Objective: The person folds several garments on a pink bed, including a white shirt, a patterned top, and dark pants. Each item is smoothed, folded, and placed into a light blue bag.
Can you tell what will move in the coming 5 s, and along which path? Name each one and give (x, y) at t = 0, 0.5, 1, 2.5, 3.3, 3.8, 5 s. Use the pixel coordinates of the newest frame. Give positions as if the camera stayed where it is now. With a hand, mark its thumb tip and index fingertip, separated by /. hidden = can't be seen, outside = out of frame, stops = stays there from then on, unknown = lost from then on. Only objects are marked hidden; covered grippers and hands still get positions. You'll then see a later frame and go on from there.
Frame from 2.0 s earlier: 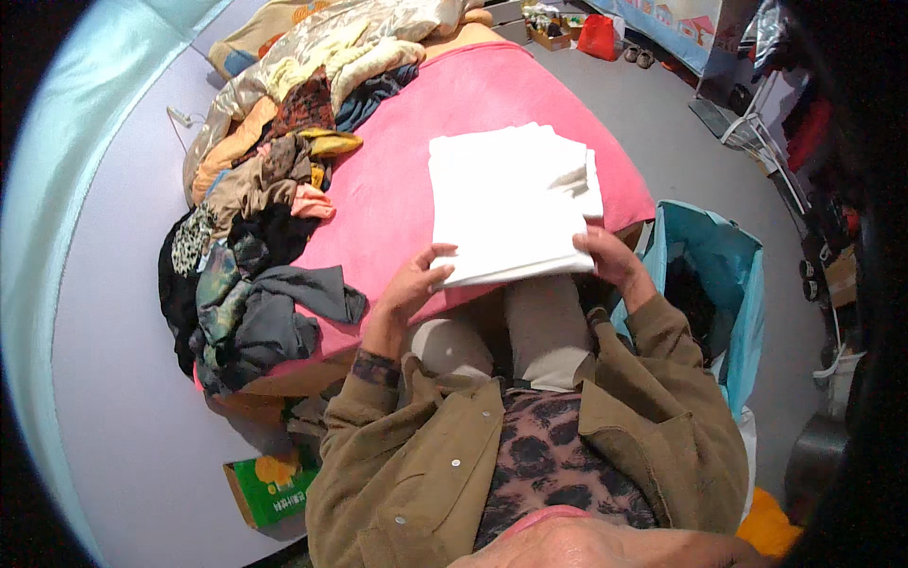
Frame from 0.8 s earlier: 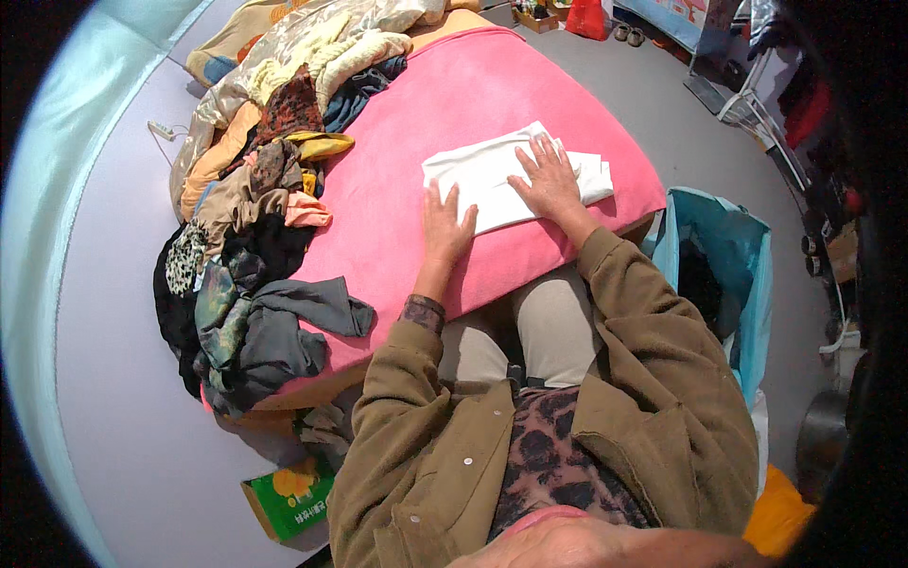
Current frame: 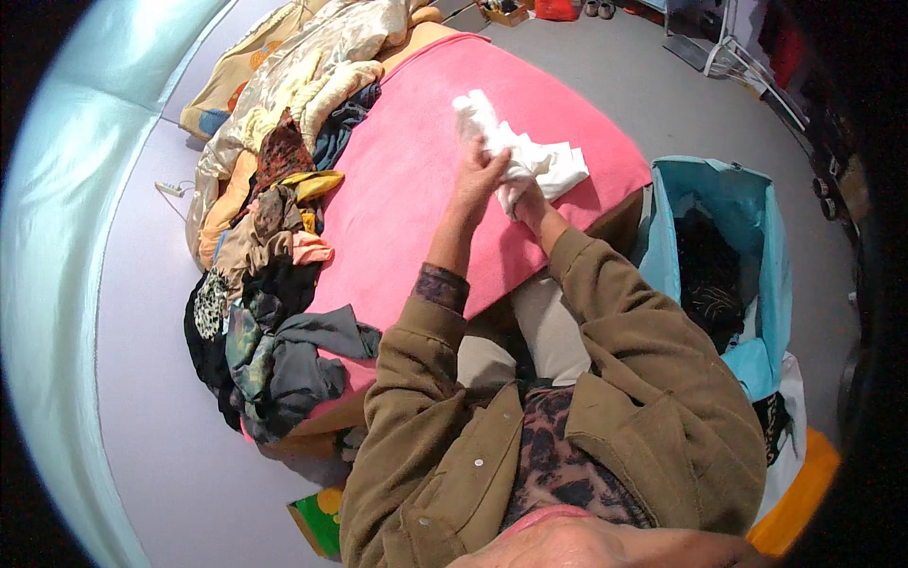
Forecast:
white shirt: (522, 153) (523, 154) (505, 167) (688, 270) hidden hidden hidden
brown patterned top: (275, 210) (275, 210) (275, 210) (275, 210) (275, 210) (275, 210) (439, 227)
left hand: (505, 152)/(496, 137) (535, 168)/(522, 144) (487, 170)/(482, 173) (479, 314)/(480, 302) (378, 343)/(366, 331) (309, 259)/(296, 248) (414, 310)/(415, 310)
right hand: (503, 158)/(489, 151) (540, 158)/(510, 151) (558, 247)/(527, 259) (678, 295)/(672, 286) (509, 205)/(502, 203) (454, 215)/(450, 211) (470, 220)/(462, 214)

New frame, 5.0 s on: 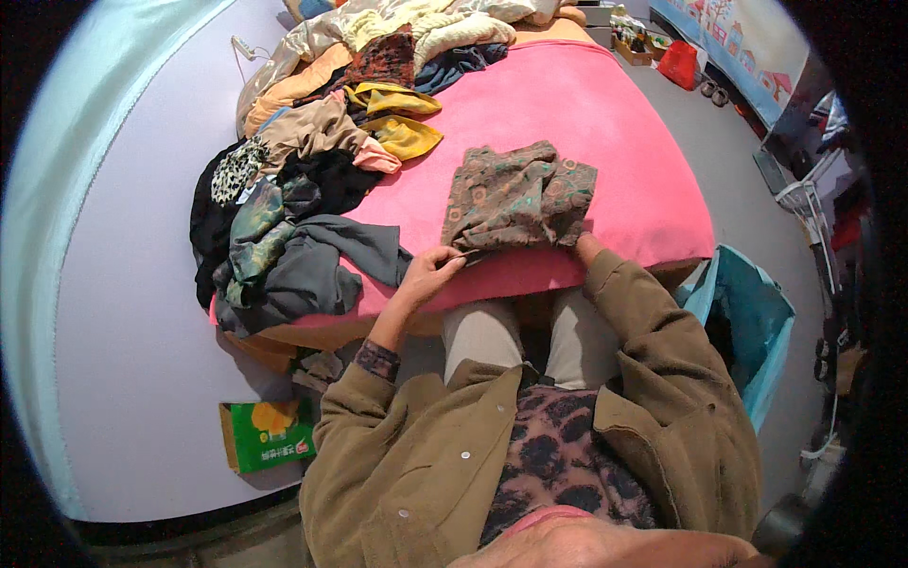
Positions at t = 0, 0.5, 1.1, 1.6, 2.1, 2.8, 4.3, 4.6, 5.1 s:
brown patterned top: (518, 199) (508, 223) (495, 247) (511, 268) (525, 219) (543, 193) (483, 210) (439, 192) (499, 166)
left hand: (460, 262)/(460, 263) (500, 276)/(488, 249) (493, 277)/(497, 266) (401, 266)/(421, 247) (379, 163)/(362, 134) (408, 249)/(404, 233) (376, 284)/(381, 266) (294, 249)/(300, 230) (153, 281)/(138, 219)
right hand: (546, 207)/(540, 199) (578, 221)/(555, 226) (554, 340)/(544, 344) (629, 274)/(604, 255) (682, 170)/(662, 154) (633, 264)/(624, 255) (589, 203)/(578, 180) (635, 104)/(616, 92) (748, 42)/(720, 23)

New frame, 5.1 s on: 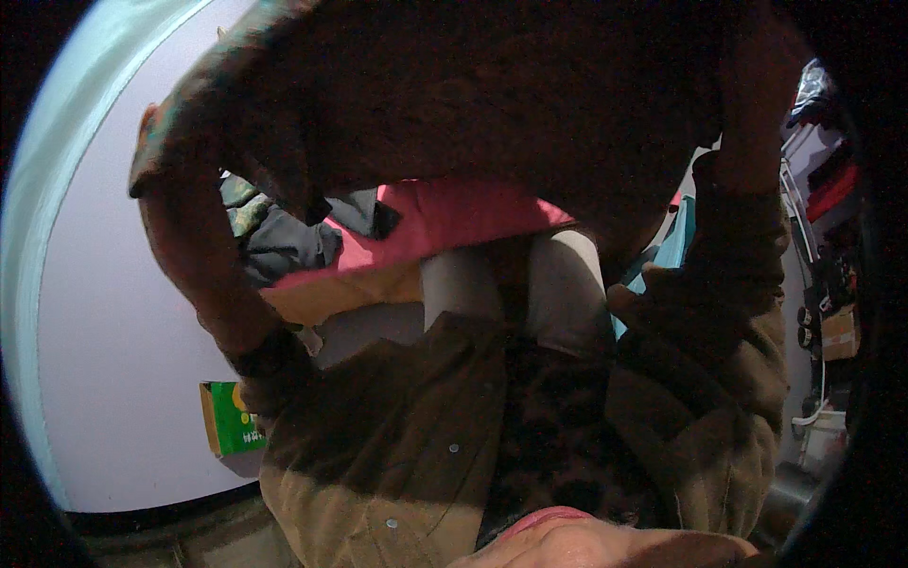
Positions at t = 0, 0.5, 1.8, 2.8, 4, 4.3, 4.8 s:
brown patterned top: (468, 92) (460, 65) (509, 174) (507, 128) (501, 125) (503, 121) (504, 128)
left hand: (162, 163)/(156, 118) outside (393, 260)/(399, 252) (387, 216)/(385, 213) (395, 167)/(388, 155) (396, 153)/(392, 137) (378, 145)/(383, 134)
right hand: outside outside (649, 217)/(642, 204) (631, 164)/(632, 164) (611, 119)/(618, 117) (612, 126)/(611, 104) (618, 96)/(613, 92)

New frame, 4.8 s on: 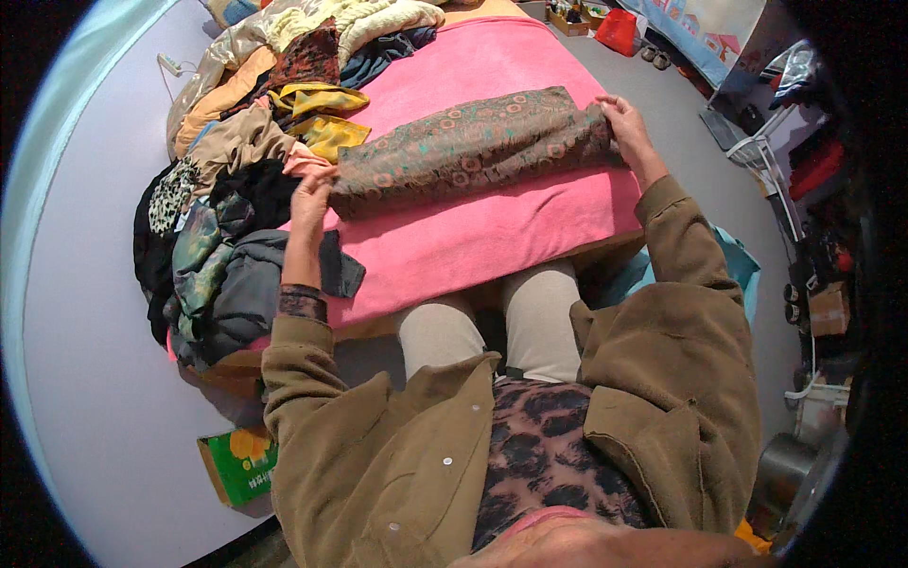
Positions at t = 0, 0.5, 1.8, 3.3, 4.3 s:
brown patterned top: (471, 151) (469, 160) (447, 141) (479, 175) (546, 150)
left hand: (331, 184)/(336, 170) (355, 206)/(357, 190) (199, 143)/(203, 135) (364, 250)/(353, 246) (512, 157)/(498, 132)
right hand: (599, 101)/(593, 96) (592, 138)/(583, 123) (681, 19)/(669, 12) (529, 175)/(524, 132) (532, 173)/(509, 157)

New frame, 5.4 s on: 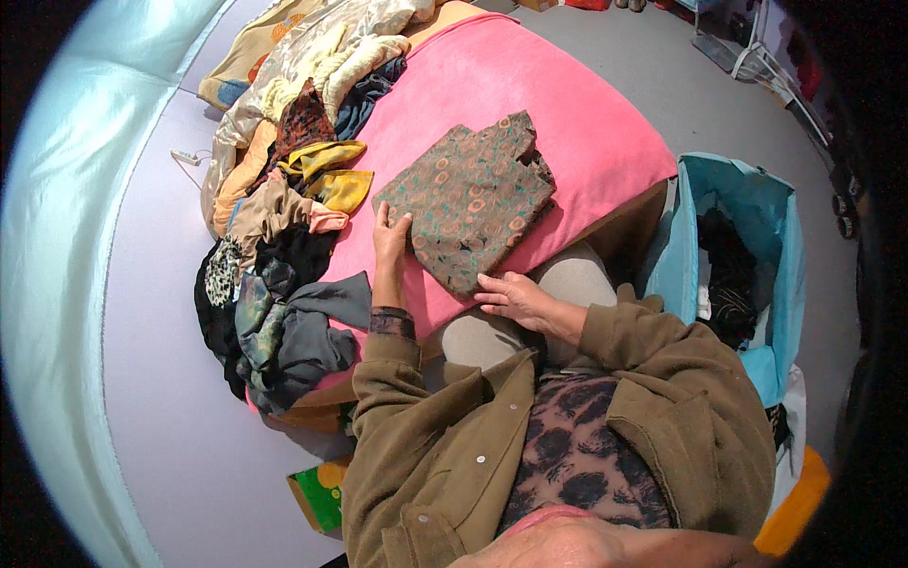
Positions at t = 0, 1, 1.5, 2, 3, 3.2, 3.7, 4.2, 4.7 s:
brown patterned top: (468, 202) (489, 168) (488, 176) (488, 181) (430, 160) (486, 188) (498, 239) (763, 233) (739, 261)
left hand: (409, 216)/(385, 203) (470, 163)/(444, 134) (489, 204)/(466, 168) (453, 194)/(469, 196) (452, 215)/(454, 203) (460, 225)/(466, 230) (460, 227)/(477, 221) (498, 229)/(502, 219) (491, 251)/(495, 241)
right hand: (482, 273)/(480, 282) (522, 218)/(496, 221) (552, 221)/(545, 220) (516, 215)/(505, 227) (464, 155)/(445, 158) (500, 182)/(485, 183) (514, 240)/(498, 236) (777, 245)/(770, 228) (748, 262)/(744, 261)

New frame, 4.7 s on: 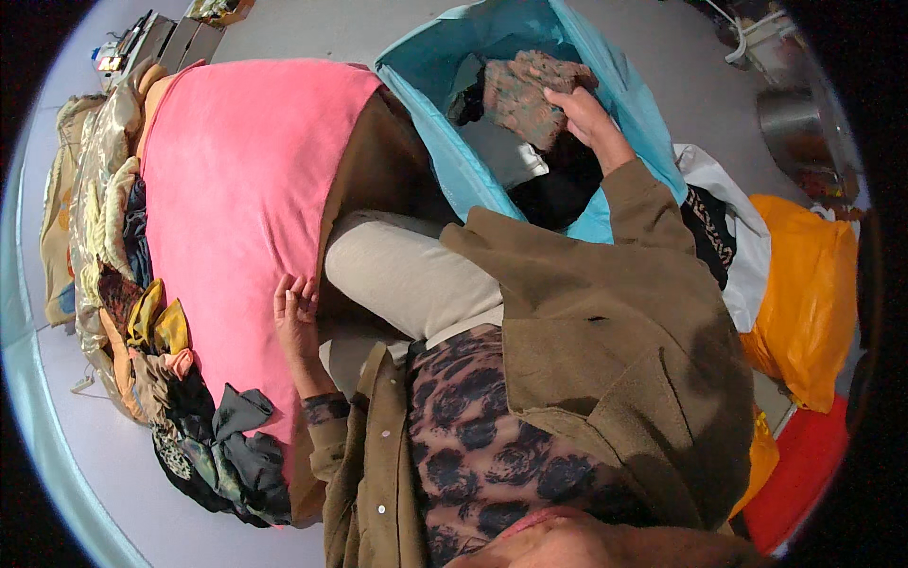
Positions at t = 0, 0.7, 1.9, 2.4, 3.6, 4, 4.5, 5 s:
dark gray pants: (247, 449) (247, 449) (253, 471) (258, 438) (211, 308) (215, 280) (204, 307) (228, 269)
left hand: (286, 291)/(288, 276) (312, 293)/(315, 276) (262, 401)/(247, 400) (309, 392)/(313, 369) (244, 306)/(238, 290) (250, 323)/(249, 310) (256, 336)/(249, 328) (234, 284)/(222, 276)
right hand: (546, 91)/(544, 93) (399, 141)/(373, 139) (243, 387)/(231, 363) (242, 298)/(226, 298) outside (277, 291)/(238, 275) (302, 279)/(274, 286) (367, 241)/(340, 260)

